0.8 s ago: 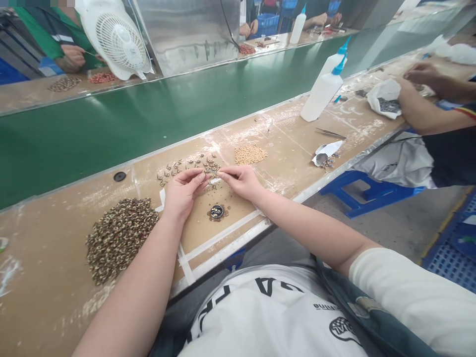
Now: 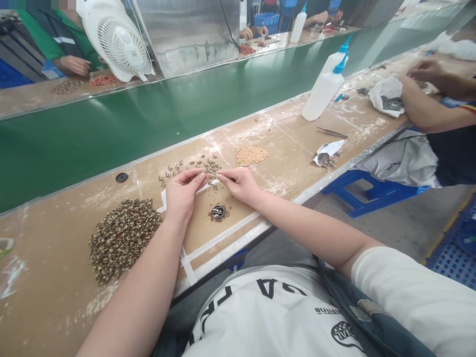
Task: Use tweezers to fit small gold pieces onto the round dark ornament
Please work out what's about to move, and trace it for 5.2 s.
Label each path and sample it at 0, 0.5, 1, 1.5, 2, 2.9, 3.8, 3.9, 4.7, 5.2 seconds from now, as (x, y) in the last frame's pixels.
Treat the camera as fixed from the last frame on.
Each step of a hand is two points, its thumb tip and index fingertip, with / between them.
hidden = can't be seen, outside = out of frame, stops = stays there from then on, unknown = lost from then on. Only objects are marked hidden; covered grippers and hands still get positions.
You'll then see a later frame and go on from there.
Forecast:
metal tweezers: (218, 174) (216, 174) (280, 134) (295, 156) (288, 157) (232, 173) (222, 184) (222, 184) (224, 185) (229, 190)
left hand: (208, 174)/(201, 171) (207, 173)/(200, 170) (232, 174)/(229, 172) (216, 156)/(219, 159) (220, 158)/(219, 160) (208, 179)/(202, 181) (215, 185)/(206, 185) (215, 185)/(206, 185) (212, 182)/(203, 184) (222, 194)/(214, 190)
right hand: (216, 177)/(215, 185) (214, 177)/(214, 185) (281, 140)/(267, 141) (302, 152)/(284, 155) (293, 153)/(277, 158) (236, 177)/(231, 176) (225, 187)/(220, 184) (225, 187)/(220, 184) (228, 186)/(222, 184) (231, 190)/(227, 192)

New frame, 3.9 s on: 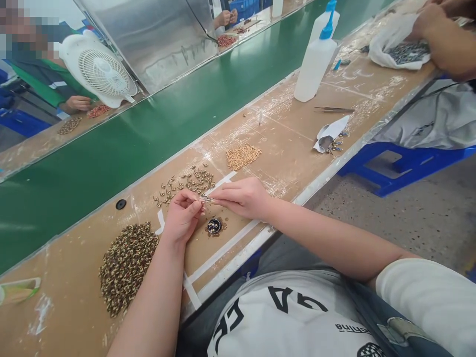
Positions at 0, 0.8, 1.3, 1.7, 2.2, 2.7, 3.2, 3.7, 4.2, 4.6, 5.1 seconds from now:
metal tweezers: (210, 198) (211, 200) (218, 204) (219, 208) (221, 210) (221, 207) (219, 208) (221, 209) (226, 208) stops
left hand: (200, 203)/(195, 203) (196, 202)/(190, 202) (209, 211)/(204, 207) (211, 214)/(201, 210) (215, 216)/(202, 212) (215, 213)/(202, 210) (215, 215)/(202, 210) (213, 216)/(203, 210) (149, 229)/(146, 230) (140, 232)/(141, 232) (149, 231)/(151, 225)
right hand: (213, 202)/(209, 199) (215, 202)/(211, 198) (218, 206)/(217, 207) (220, 209)/(223, 209) (222, 211)/(225, 211) (223, 207)/(227, 208) (223, 208)/(226, 209) (221, 209)/(226, 209) (227, 210)/(227, 212) stops

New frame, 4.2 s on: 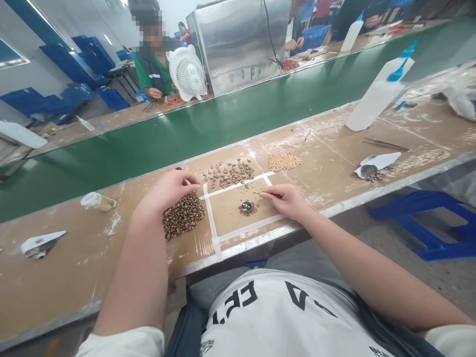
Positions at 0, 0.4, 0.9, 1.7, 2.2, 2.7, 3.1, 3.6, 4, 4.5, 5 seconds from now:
metal tweezers: (261, 193) (259, 195) (259, 195) (256, 202) (259, 201) (260, 204) (260, 203) (255, 202) (253, 202) (250, 168) (250, 167)
small gold piece: hidden hidden hidden (217, 175) (236, 175) (241, 177) (240, 177) (240, 176) (240, 177) (239, 176) (247, 177)
left hand: (203, 187)/(200, 188) (191, 190)/(190, 191) (194, 193)/(195, 190) (217, 182)/(220, 176) (239, 176)/(237, 170) (243, 177)/(242, 173) (242, 175)/(241, 177) (242, 177)/(242, 174) (243, 178)/(242, 171) (242, 178)/(243, 171) (248, 179)/(251, 168)
right hand: (263, 195)/(260, 198) (262, 196)/(259, 198) (260, 196)/(257, 197) (257, 202)/(256, 203) (258, 203)/(262, 205) (259, 205)/(263, 207) (259, 203)/(263, 205) (262, 198)/(264, 200) (260, 196)/(262, 199) (250, 166)/(251, 174) (250, 165)/(250, 176)

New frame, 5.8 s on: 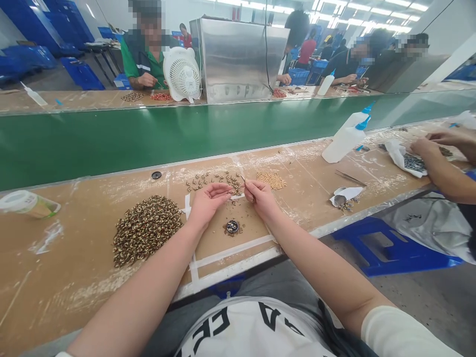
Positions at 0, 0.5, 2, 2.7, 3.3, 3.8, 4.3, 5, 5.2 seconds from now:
metal tweezers: (244, 180) (239, 188) (235, 190) (235, 191) (235, 192) (236, 188) (236, 189) (232, 194) (231, 194)
small gold piece: (230, 193) (224, 189) (226, 191) (225, 191) (226, 191) (222, 189) (215, 186) stops
left hand: (234, 195)/(228, 187) (227, 191)/(218, 182) (229, 192)/(220, 188) (229, 192)/(216, 190) (230, 192)/(216, 192) (225, 189)/(214, 189) (218, 187)/(209, 187) (214, 184)/(210, 185) (217, 185)/(213, 185)
right hand: (246, 181)/(242, 190) (237, 189)/(235, 194) (234, 192)/(232, 197) (234, 193)/(232, 197) (233, 193)/(231, 197) (235, 189)/(233, 193) (233, 190)/(231, 195) (230, 195)/(229, 198) (229, 196)/(229, 199)

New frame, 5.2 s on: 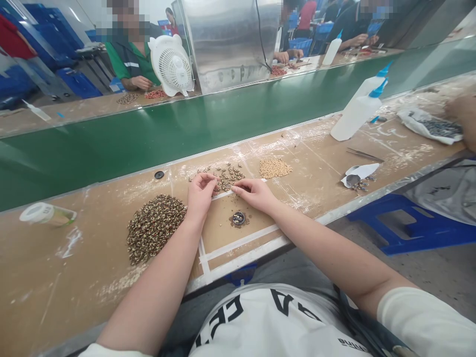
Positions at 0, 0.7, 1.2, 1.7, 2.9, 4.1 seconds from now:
small gold piece: (216, 180) (225, 185) (226, 185) (226, 186) (226, 184) hidden
left hand: (218, 179)/(214, 179) (226, 184)/(223, 184) (225, 185)/(224, 185) (226, 185)/(225, 185) (225, 183)/(225, 182) (211, 171)/(209, 170)

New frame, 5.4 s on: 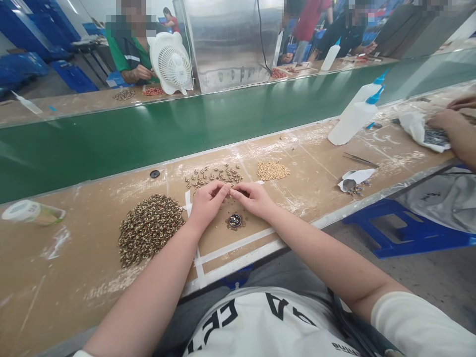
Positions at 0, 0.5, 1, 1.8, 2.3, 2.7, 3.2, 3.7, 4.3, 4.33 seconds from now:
left hand: (229, 185)/(228, 192) (196, 169)/(217, 177) (196, 172)/(223, 175) (228, 183)/(235, 187) (230, 185)/(230, 191) (230, 185)/(231, 193) (231, 184)/(231, 192) (231, 183)/(229, 196) (231, 183)/(232, 193) (231, 183)/(232, 193)
right hand: (229, 191)/(230, 197) (228, 191)/(233, 194) (228, 193)/(232, 195) (229, 192)/(237, 198) (227, 193)/(239, 199) (228, 193)/(239, 200) (228, 196)/(240, 201) (226, 199)/(240, 203) (227, 198)/(236, 204) (227, 198)/(235, 204)

